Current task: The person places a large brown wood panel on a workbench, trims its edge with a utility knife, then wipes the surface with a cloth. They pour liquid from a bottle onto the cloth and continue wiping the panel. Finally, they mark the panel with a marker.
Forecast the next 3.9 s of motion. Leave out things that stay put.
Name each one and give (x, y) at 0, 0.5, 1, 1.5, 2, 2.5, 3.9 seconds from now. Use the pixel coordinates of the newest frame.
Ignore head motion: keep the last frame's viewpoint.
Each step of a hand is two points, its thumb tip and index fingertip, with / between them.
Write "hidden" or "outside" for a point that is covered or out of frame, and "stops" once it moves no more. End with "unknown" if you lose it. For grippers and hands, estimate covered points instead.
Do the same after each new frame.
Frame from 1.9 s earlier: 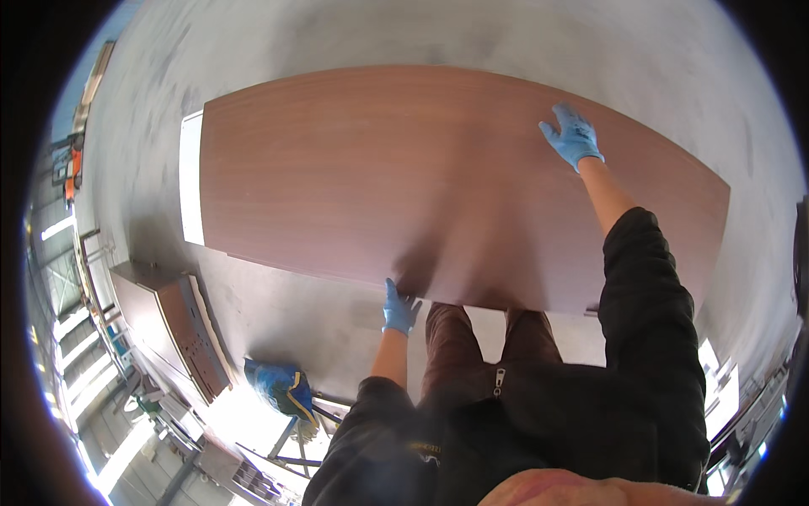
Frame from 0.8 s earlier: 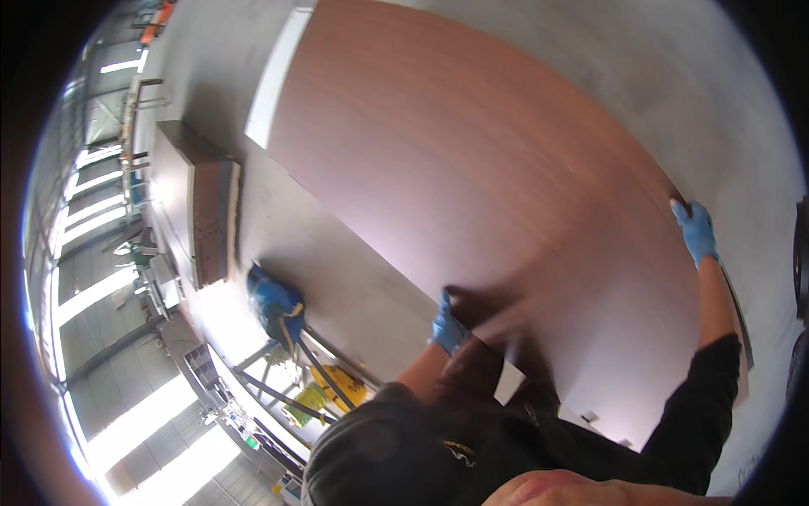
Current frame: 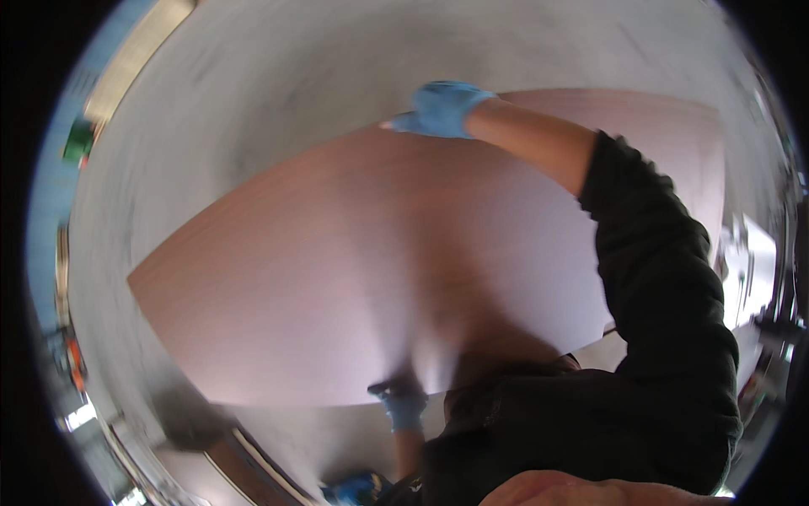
large brown wood panel: (442, 253) (511, 236) (560, 316) (571, 398) (553, 463) (555, 491) outside
left hand: (371, 388)/(392, 377) (329, 315)/(348, 304) (390, 270)/(405, 276) (478, 297)/(483, 313) (541, 384)/(529, 392) (556, 437)/(538, 441) (561, 470)/(544, 466)
right hand: (385, 133)/(438, 132) (509, 75)/(535, 83) (674, 256)/(671, 260) (656, 420)/(648, 422) outside outside outside

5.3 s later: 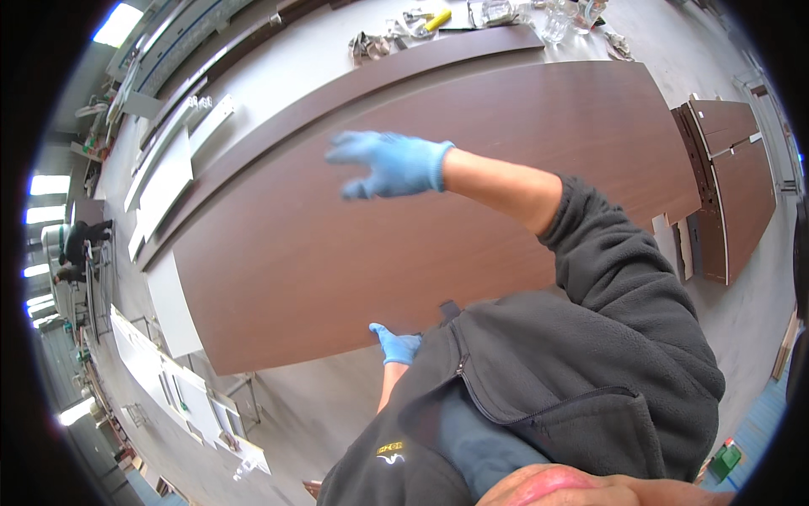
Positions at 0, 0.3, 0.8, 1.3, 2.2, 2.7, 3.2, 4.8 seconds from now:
large brown wood panel: (423, 221) (424, 217) (433, 197) (429, 206) (435, 198) (517, 170) stops
yellow utility knife: (436, 22) (436, 22) (436, 22) (430, 32) (511, 77) (545, 314) (603, 272) (604, 270)
left hand: (373, 325)/(399, 310) (379, 315)/(398, 314) (369, 328)/(391, 317) (402, 324)/(420, 316) (391, 312)/(422, 305) (443, 302)/(456, 311) (548, 272)/(550, 258) (577, 261)/(583, 244)
right hand: (345, 201)/(331, 154) (394, 174)/(390, 136) (452, 48)/(452, 44) (430, 32)/(434, 31) (507, 80)/(511, 88) (535, 316)/(539, 303) (594, 271)/(598, 263) (594, 277)/(596, 267)

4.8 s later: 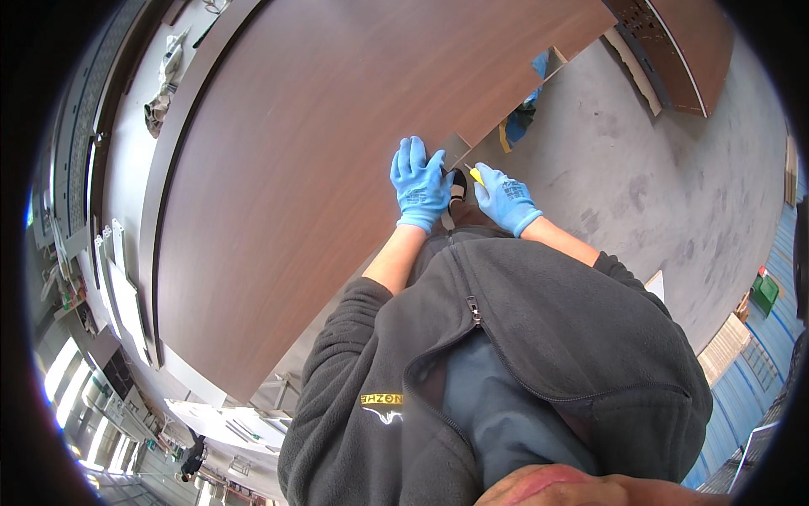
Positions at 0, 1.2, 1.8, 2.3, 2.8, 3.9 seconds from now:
yellow utility knife: (478, 177) (531, 179) (570, 95) (567, 94) (568, 113) (549, 114)
left hand: (449, 174)/(444, 153) (450, 176)/(443, 156) (440, 178)/(433, 160) (435, 182)/(429, 164) (436, 181)/(429, 166) (318, 266)/(328, 283)
right hand: (476, 184)/(479, 168) (528, 187)/(534, 186) (559, 102)/(560, 94) (558, 102)/(558, 98) (564, 128)/(565, 132) (540, 120)/(544, 118)

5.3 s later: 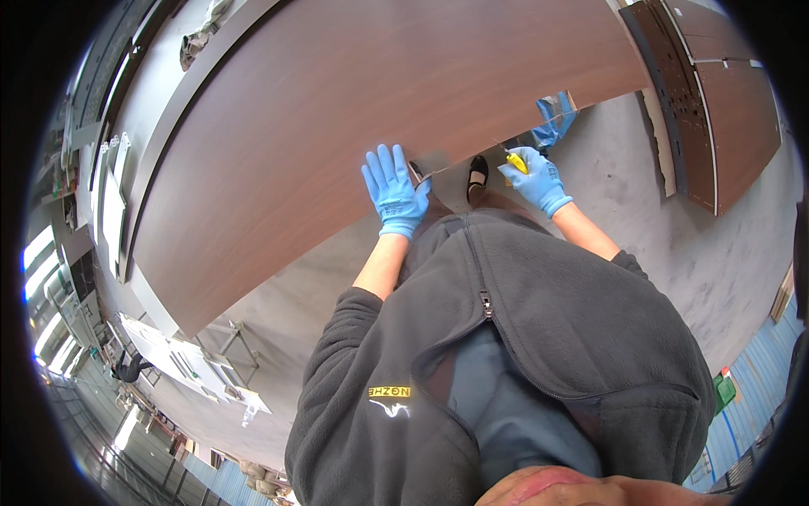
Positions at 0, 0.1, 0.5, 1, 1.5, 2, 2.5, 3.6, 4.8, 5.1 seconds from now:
yellow utility knife: (517, 162) (515, 165) (497, 178) (462, 167) (460, 168) (432, 198) (433, 196) (430, 196) (435, 213) (467, 204)
left hand: (431, 180)/(396, 145) (429, 178)/(395, 145) (417, 170)/(395, 141) (407, 182)/(398, 153) (399, 180)/(403, 157) (409, 167)/(433, 159) (411, 169)/(434, 159) (413, 174)/(433, 162) (408, 168)/(427, 161) (421, 170)/(428, 148)
right hand: (501, 166)/(510, 154) (500, 169)/(508, 159) (482, 181)/(491, 167) (452, 171)/(466, 159) (448, 171)/(464, 169) (425, 203)/(438, 205) (427, 204)/(440, 206) (430, 204)/(437, 207) (436, 219)/(439, 223) (461, 207)/(472, 213)

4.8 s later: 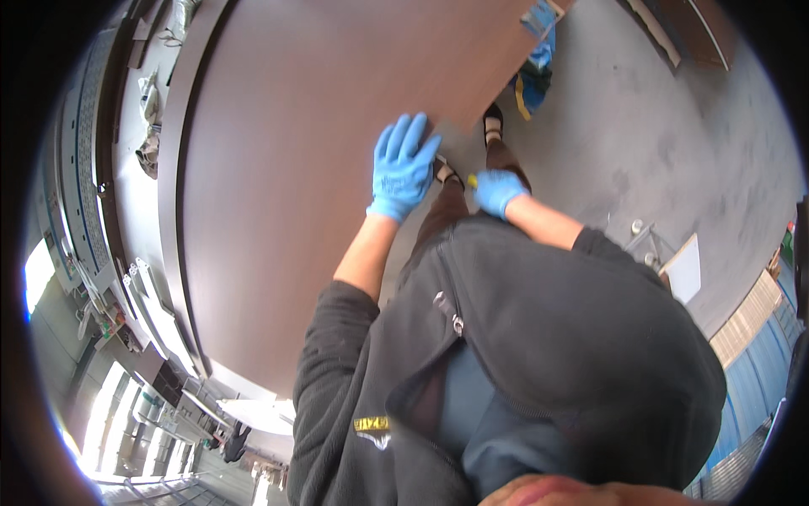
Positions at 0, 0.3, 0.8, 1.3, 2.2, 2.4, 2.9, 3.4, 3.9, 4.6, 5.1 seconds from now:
yellow utility knife: (473, 182) (503, 160) (489, 143) (488, 141) (488, 140) (484, 138) (483, 139) (492, 141) (541, 149) (592, 85) (552, 84)
left hand: (425, 152)/(440, 136) (439, 147)/(434, 123) (453, 135)/(446, 118) (454, 134)/(447, 118) (455, 134)/(448, 118) (455, 134)/(448, 117) (454, 134)/(448, 118) (452, 130)/(448, 118) (449, 131)/(445, 119) (529, 63)/(537, 41) (531, 60)/(534, 31)
right hand: (477, 188)/(482, 190) (498, 167)/(511, 167) (489, 150)/(500, 149) (492, 151)/(502, 147) (495, 150)/(501, 147) (489, 148)/(498, 145) (485, 147)/(494, 151) (498, 157)/(506, 156) (532, 150)/(542, 150) (586, 82)/(590, 91) (548, 83)/(553, 88)

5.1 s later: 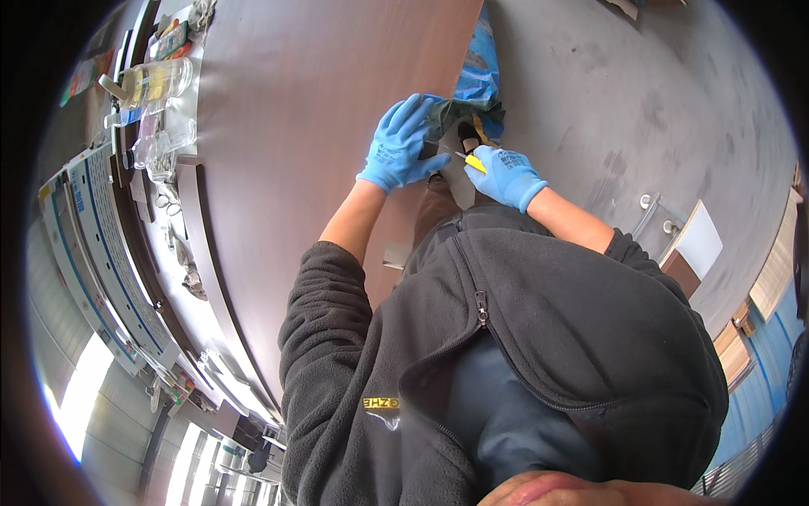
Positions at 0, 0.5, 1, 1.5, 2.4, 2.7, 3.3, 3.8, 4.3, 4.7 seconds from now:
yellow utility knife: (474, 162) (462, 157) (465, 152) (460, 151) (496, 114) (487, 111) (482, 113) (476, 111) (495, 116) (534, 136)
left hand: (444, 155)/(437, 123) (446, 165)/(437, 122) (443, 164)/(437, 123) (444, 165)/(432, 126) (446, 114)/(411, 73) (442, 110)/(415, 75) (443, 110)/(417, 75) (442, 108)/(417, 74) stops
right hand: (468, 167)/(479, 162) (460, 162)/(471, 157) (466, 160)/(475, 154) (465, 165)/(469, 153) (486, 117)/(501, 115) (481, 117)/(495, 113) (480, 119)/(493, 113) (477, 118)/(490, 113) (495, 121)/(504, 120) (537, 146)/(546, 155)

